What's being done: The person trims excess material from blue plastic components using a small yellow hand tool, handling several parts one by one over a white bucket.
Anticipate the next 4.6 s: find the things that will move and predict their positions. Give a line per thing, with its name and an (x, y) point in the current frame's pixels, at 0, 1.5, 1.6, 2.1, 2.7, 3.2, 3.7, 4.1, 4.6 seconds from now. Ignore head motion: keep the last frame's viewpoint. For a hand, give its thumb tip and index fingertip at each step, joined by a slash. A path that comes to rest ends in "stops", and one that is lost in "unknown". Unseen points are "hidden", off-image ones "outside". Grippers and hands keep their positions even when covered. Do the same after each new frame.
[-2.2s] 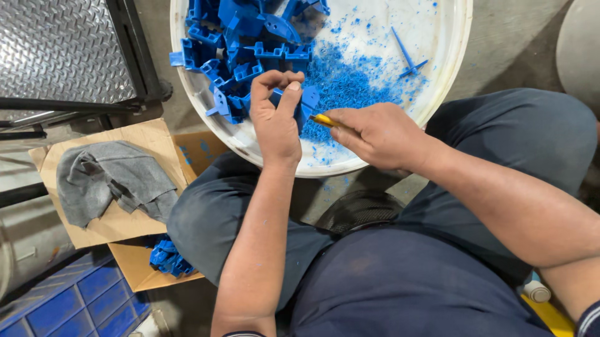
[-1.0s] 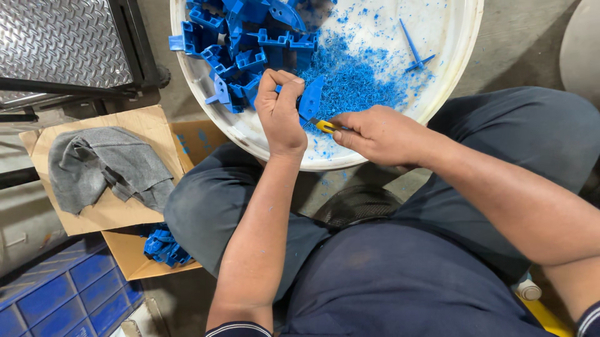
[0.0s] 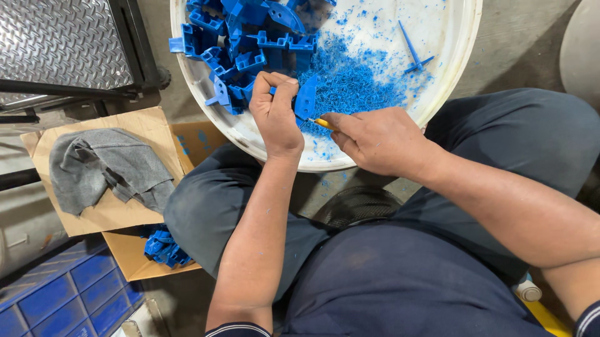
yellow utility knife: (323, 123) (340, 108) (349, 105) (357, 99) (360, 147) (357, 152) (354, 143) (355, 148) (354, 149)
blue plastic housing with flange: (305, 98) (327, 77) (335, 86) (340, 120) (333, 144) (337, 148) (334, 140) stops
left hand: (291, 82)/(286, 94) (324, 80)/(318, 85) (330, 78)/(322, 84) (332, 117)/(330, 99) (357, 174)/(344, 129) (355, 174)/(347, 135) (361, 159)/(346, 126) (356, 168)/(346, 129) (356, 169)/(347, 131)
right hand: (333, 138)/(325, 120) (359, 123)/(354, 109) (360, 119)/(355, 103) (352, 119)/(361, 121) (369, 154)/(363, 141) (366, 158)/(365, 141) (365, 150)/(360, 138) (364, 155)/(363, 141) (361, 155)/(362, 141)

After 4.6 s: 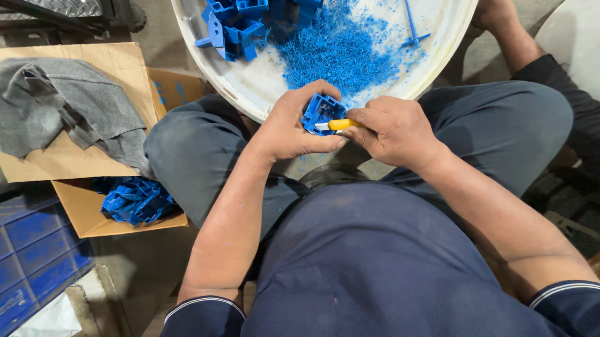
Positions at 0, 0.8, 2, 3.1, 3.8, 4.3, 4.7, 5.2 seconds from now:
yellow utility knife: (340, 124) (342, 110) (352, 98) (344, 114) (342, 113) (342, 106) (360, 96) (345, 106)
blue plastic housing with flange: (323, 114) (322, 106) (317, 101) (320, 110) (319, 109) (321, 105) (333, 95) (319, 106)
left hand: (341, 144)/(336, 104) (355, 127)/(335, 93) (354, 118)/(324, 85) (350, 130)/(333, 95) (350, 129)/(333, 95) (350, 118)/(329, 86) (354, 111)/(333, 76) (336, 118)/(324, 84)
right hand: (347, 132)/(350, 117) (352, 119)/(349, 107) (359, 108)/(356, 105) (352, 121)/(350, 110) (350, 120)/(349, 108) (355, 115)/(353, 110) (370, 102)/(365, 99) (352, 108)/(350, 108)

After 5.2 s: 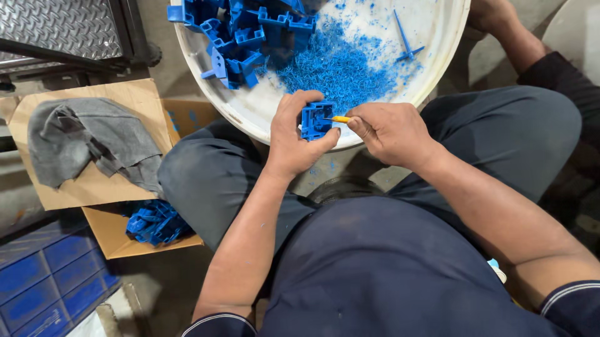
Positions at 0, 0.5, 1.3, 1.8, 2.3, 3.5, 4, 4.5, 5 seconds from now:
yellow utility knife: (342, 119) (340, 118) (341, 119) (339, 121) (339, 121) (336, 116) (336, 119) (335, 122) (333, 128)
left hand: (334, 131)/(320, 100) (333, 134)/(321, 104) (333, 134)/(322, 106) (333, 135)/(323, 107) (332, 134)/(322, 107) (345, 128)/(318, 109) (349, 133)/(320, 106) (352, 136)/(321, 109) (349, 136)/(328, 112)
right hand: (348, 121)/(348, 120) (346, 121)/(350, 120) (347, 121)/(352, 122) (346, 122)/(349, 124) (345, 123)/(350, 123) (348, 125)/(335, 101) (345, 119)/(347, 128) stops

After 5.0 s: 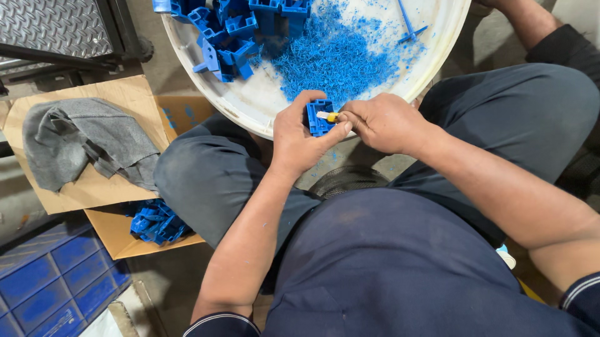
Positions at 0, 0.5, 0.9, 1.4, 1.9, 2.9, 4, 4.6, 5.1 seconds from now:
yellow utility knife: (333, 117) (339, 102) (338, 110) (337, 110) (334, 121) stops
left hand: (349, 125)/(326, 100) (344, 119)/(314, 94) (342, 125)/(315, 95) (341, 126)/(316, 97) (335, 133)/(324, 102) (336, 141)/(328, 106) stops
right hand: (345, 117)/(345, 118) (344, 111)/(341, 102) (343, 115)/(344, 105) (341, 116)/(341, 105) (345, 122)/(346, 122) (341, 133)/(340, 115) (341, 128)/(339, 121) (341, 132)/(342, 122) (341, 133)/(344, 117)

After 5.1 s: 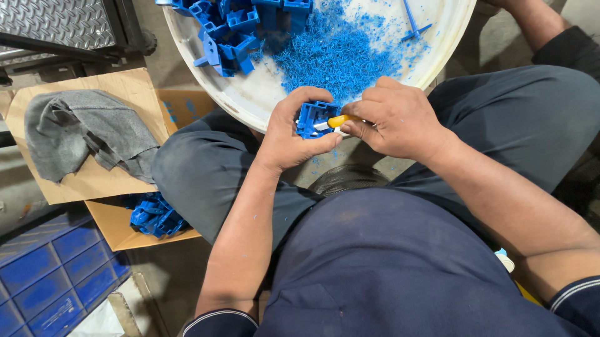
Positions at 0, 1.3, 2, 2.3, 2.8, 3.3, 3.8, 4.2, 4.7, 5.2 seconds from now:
yellow utility knife: (338, 121) (336, 123) (358, 74) (360, 75) (369, 78) (352, 109) (361, 78) (346, 81) (337, 99) (336, 100)
blue plastic housing with flange: (318, 120) (313, 117) (298, 114) (308, 117) (317, 113) (328, 111) (325, 106) (302, 105) (306, 112) (307, 112)
left hand: (338, 139)/(329, 103) (339, 139)/(323, 101) (320, 128)/(292, 109) (334, 133)/(304, 103) (343, 132)/(310, 97) (334, 129)/(320, 95) (341, 127)/(306, 88) (309, 113)/(294, 89) (307, 118)/(296, 97) (308, 119)/(297, 97)
right hand: (344, 132)/(347, 116) (346, 126)/(349, 126) (364, 80)/(365, 77) (367, 81)/(366, 76) (362, 92)/(364, 67) (335, 124)/(341, 105) (354, 92)/(351, 92) (349, 91)/(340, 82) (336, 102)/(336, 95) (336, 102)/(336, 95)

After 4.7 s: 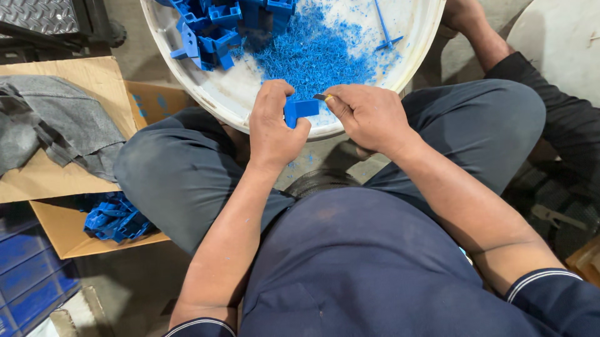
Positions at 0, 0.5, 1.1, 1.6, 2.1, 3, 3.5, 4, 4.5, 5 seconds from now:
yellow utility knife: (328, 98) (327, 99) (335, 97) (340, 109) (350, 88) (332, 109) (330, 115) stops
blue plastic housing with flange: (298, 110) (299, 110) (291, 106) (297, 109) (293, 108) (294, 125) (295, 127) stops
left hand: (298, 116)/(289, 94) (298, 117)/(290, 94) (297, 115)/(284, 92) (302, 119)/(291, 99) (305, 119)/(290, 98) (272, 82)/(289, 105) (279, 81)/(291, 101) (281, 81)/(292, 107) stops
right hand: (328, 101)/(327, 95) (328, 101)/(327, 95) (335, 100)/(327, 91) (320, 118)/(319, 100) (334, 94)/(344, 88) (311, 127)/(328, 108) (310, 131)/(335, 117) (310, 131)/(336, 118) stops

